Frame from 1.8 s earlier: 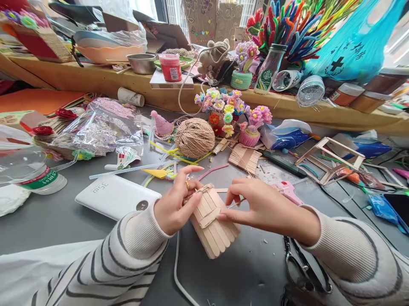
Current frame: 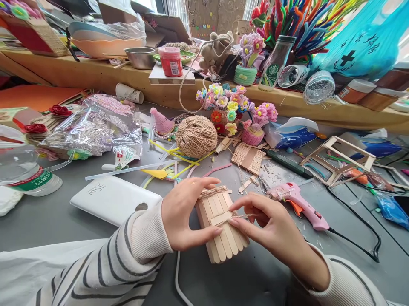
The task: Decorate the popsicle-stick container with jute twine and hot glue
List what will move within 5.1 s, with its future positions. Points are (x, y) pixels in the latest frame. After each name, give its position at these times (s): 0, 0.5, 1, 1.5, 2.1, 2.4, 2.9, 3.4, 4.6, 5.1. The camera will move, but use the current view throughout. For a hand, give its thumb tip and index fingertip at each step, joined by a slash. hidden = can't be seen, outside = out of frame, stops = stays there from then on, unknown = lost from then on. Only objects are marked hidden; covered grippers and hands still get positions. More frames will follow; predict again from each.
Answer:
left hand: (218, 227)/(219, 183) (214, 221)/(222, 204) (212, 230)/(214, 209) (212, 225)/(215, 203) (210, 224)/(214, 204) (212, 224)/(215, 204) (212, 222)/(223, 210) (208, 226)/(229, 221) (212, 222)/(220, 209) (212, 222)/(220, 211)
right hand: (231, 219)/(231, 214) (232, 220)/(231, 213) (233, 220)/(234, 210) (235, 221)/(239, 220) (242, 216)/(241, 219) (240, 216)/(241, 219) (240, 215)/(238, 217) (239, 213)/(237, 214) (239, 222)/(238, 214) (238, 219)/(240, 219)

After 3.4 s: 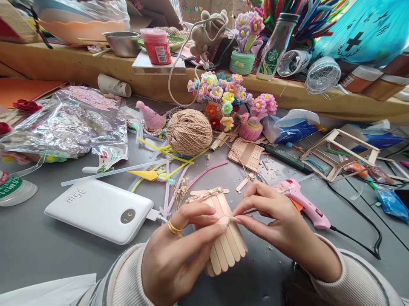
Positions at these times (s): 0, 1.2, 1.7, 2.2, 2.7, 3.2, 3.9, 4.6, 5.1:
popsicle-stick container: (220, 232) (220, 232) (219, 232) (217, 231) (210, 241) (211, 238) (203, 224) stops
strand of jute twine: (233, 219) (236, 222) (232, 223) (236, 227) (238, 235) (241, 238) (262, 224) (261, 216) (252, 214)
pink hot glue gun: (297, 195) (297, 195) (297, 195) (297, 195) (297, 195) (297, 195) (289, 191) (298, 188) (301, 181)
left hand: (202, 233)/(225, 228) (206, 230)/(214, 217) (206, 230)/(214, 219) (192, 204)/(196, 183) (210, 254)/(196, 194) (207, 249)/(204, 187) (203, 230)/(195, 178) stops
right hand: (237, 217)/(235, 219) (236, 228)/(235, 219) (235, 225)/(237, 225) (240, 227)/(242, 230) (247, 233)/(247, 234) (247, 239)/(248, 239) (282, 202)/(298, 203) (299, 198)/(312, 204) (300, 188)/(311, 188)

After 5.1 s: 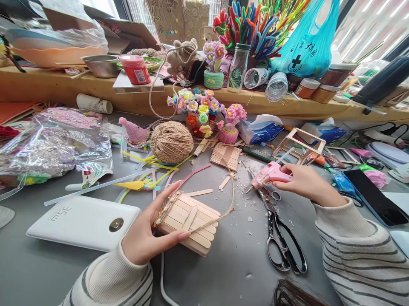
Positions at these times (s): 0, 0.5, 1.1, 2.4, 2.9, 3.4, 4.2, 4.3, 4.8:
strand of jute twine: (231, 207) (231, 206) (222, 217) (199, 232) stops
pink hot glue gun: (273, 174) (280, 168) (253, 183) (241, 201) stops
left hand: (187, 226)/(178, 184) (188, 226)/(177, 184) (190, 232)/(180, 185) stops
right hand: (272, 181)/(282, 179) (271, 166)/(277, 174) (249, 194)/(255, 186) (244, 207)/(258, 216) stops

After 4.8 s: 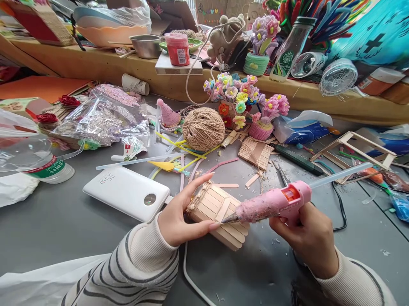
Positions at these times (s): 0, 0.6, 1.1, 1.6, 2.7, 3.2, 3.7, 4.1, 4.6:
strand of jute twine: (227, 224) (227, 224) (228, 224) (230, 223) (237, 222) (238, 221) (240, 221) (241, 220) (243, 220)
pink hot glue gun: (277, 203) (278, 204) (278, 204) (279, 204) (282, 202) (283, 201) (284, 201) stops
right hand: (278, 210)/(293, 224) (279, 209)/(293, 224) (283, 209)/(295, 226) (282, 209)/(297, 226) (284, 208)/(300, 225) (282, 208)/(301, 224) stops

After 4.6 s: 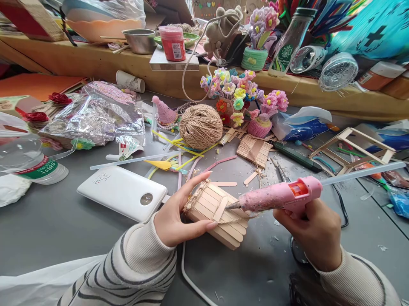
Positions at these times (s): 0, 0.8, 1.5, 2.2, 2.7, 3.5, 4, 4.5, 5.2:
strand of jute twine: (242, 218) (242, 218) (243, 219) (244, 218) (246, 218) (254, 217) (255, 219) (256, 220) (256, 222)
pink hot glue gun: (284, 196) (285, 195) (285, 194) (286, 194) (288, 188) (309, 164) (305, 168) (316, 178) (316, 178)
right hand: (282, 203)/(300, 219) (282, 203)/(300, 219) (284, 201)/(300, 217) (284, 201)/(301, 219) (280, 196)/(299, 213) (302, 173)/(320, 184) (300, 176)/(307, 179) (268, 187)/(259, 170) (384, 114)/(380, 113)

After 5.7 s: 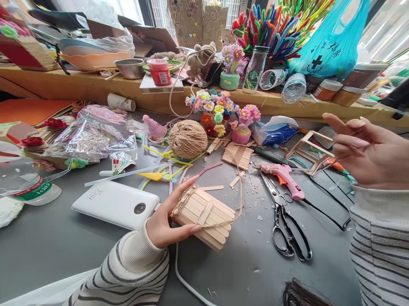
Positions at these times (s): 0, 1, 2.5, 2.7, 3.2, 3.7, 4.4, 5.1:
popsicle-stick container: (204, 216) (213, 202) (217, 205) (217, 206) (220, 209) (220, 212) (222, 221) (224, 219)
strand of jute twine: (238, 216) (243, 209) (236, 211) (238, 209) (237, 206) (234, 205) (234, 214) (238, 217)
left hand: (199, 225)/(195, 178) (207, 209)/(208, 159) (214, 214)/(218, 165) (214, 215)/(218, 165) (213, 219)/(219, 168) (213, 222)/(220, 170) (215, 227)/(227, 187) (218, 232)/(220, 183)
right hand: (351, 123)/(358, 132) (276, 183)/(275, 190) (243, 212)/(239, 215) (244, 210)/(244, 215) (241, 206)/(241, 212) (239, 206)/(241, 211) (238, 215)/(240, 218) (244, 216)/(244, 221)

